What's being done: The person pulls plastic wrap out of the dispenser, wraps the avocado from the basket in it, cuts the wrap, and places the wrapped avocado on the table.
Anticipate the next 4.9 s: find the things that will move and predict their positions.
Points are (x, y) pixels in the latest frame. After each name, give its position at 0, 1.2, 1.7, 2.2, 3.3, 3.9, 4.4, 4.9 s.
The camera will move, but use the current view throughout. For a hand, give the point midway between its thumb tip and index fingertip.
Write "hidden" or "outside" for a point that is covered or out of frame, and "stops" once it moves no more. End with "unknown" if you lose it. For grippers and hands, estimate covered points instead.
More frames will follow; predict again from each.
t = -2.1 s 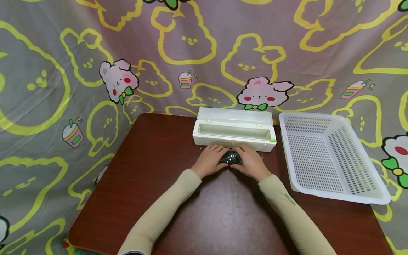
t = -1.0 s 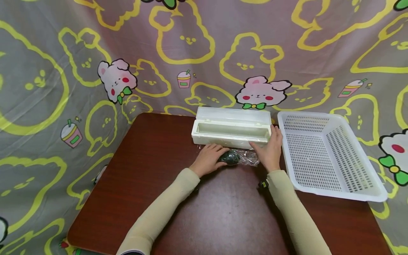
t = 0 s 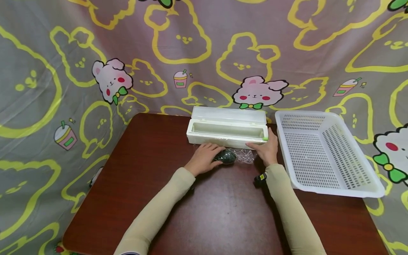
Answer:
left hand: (224, 156) (221, 158) (223, 160) (231, 148) (261, 141) (258, 142) stops

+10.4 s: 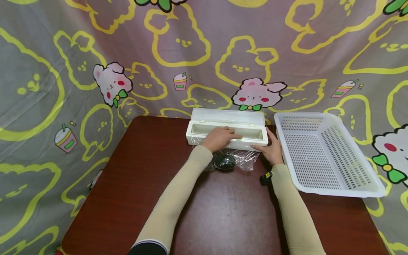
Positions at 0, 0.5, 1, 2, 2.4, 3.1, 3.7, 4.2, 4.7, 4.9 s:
left hand: (237, 140) (233, 140) (228, 140) (221, 135) (222, 139) (216, 140) (209, 139) (207, 138) (205, 138) (204, 138)

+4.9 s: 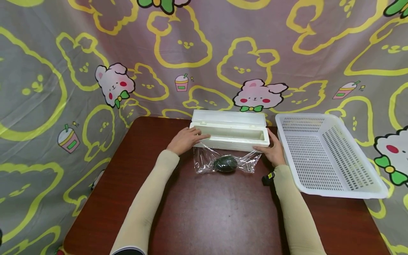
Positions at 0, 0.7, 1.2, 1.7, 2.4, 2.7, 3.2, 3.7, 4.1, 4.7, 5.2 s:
left hand: (205, 139) (201, 138) (199, 138) (197, 138) (191, 137) (191, 138) (191, 138) (191, 138) (191, 138) (190, 142) (194, 144)

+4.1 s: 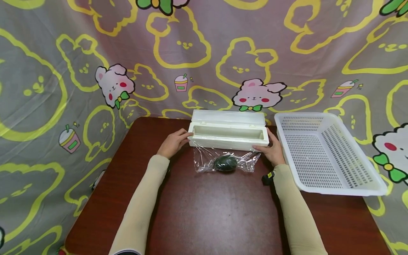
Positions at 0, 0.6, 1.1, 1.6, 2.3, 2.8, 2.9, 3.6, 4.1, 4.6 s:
left hand: (191, 138) (190, 142) (194, 143) (199, 142) (200, 142) (199, 140) (198, 140) (199, 146) (199, 154) (198, 162)
right hand: (261, 137) (260, 138) (260, 139) (262, 143) (255, 146) (252, 144) (251, 145) (254, 149) (256, 155) (256, 163)

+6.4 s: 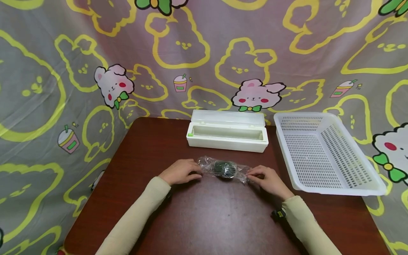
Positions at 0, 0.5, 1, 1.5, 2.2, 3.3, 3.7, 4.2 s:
left hand: (202, 177) (212, 165) (225, 167) (225, 167) (223, 172) stops
right hand: (248, 177) (240, 166) (226, 169) (228, 168) (229, 167) (234, 172) stops

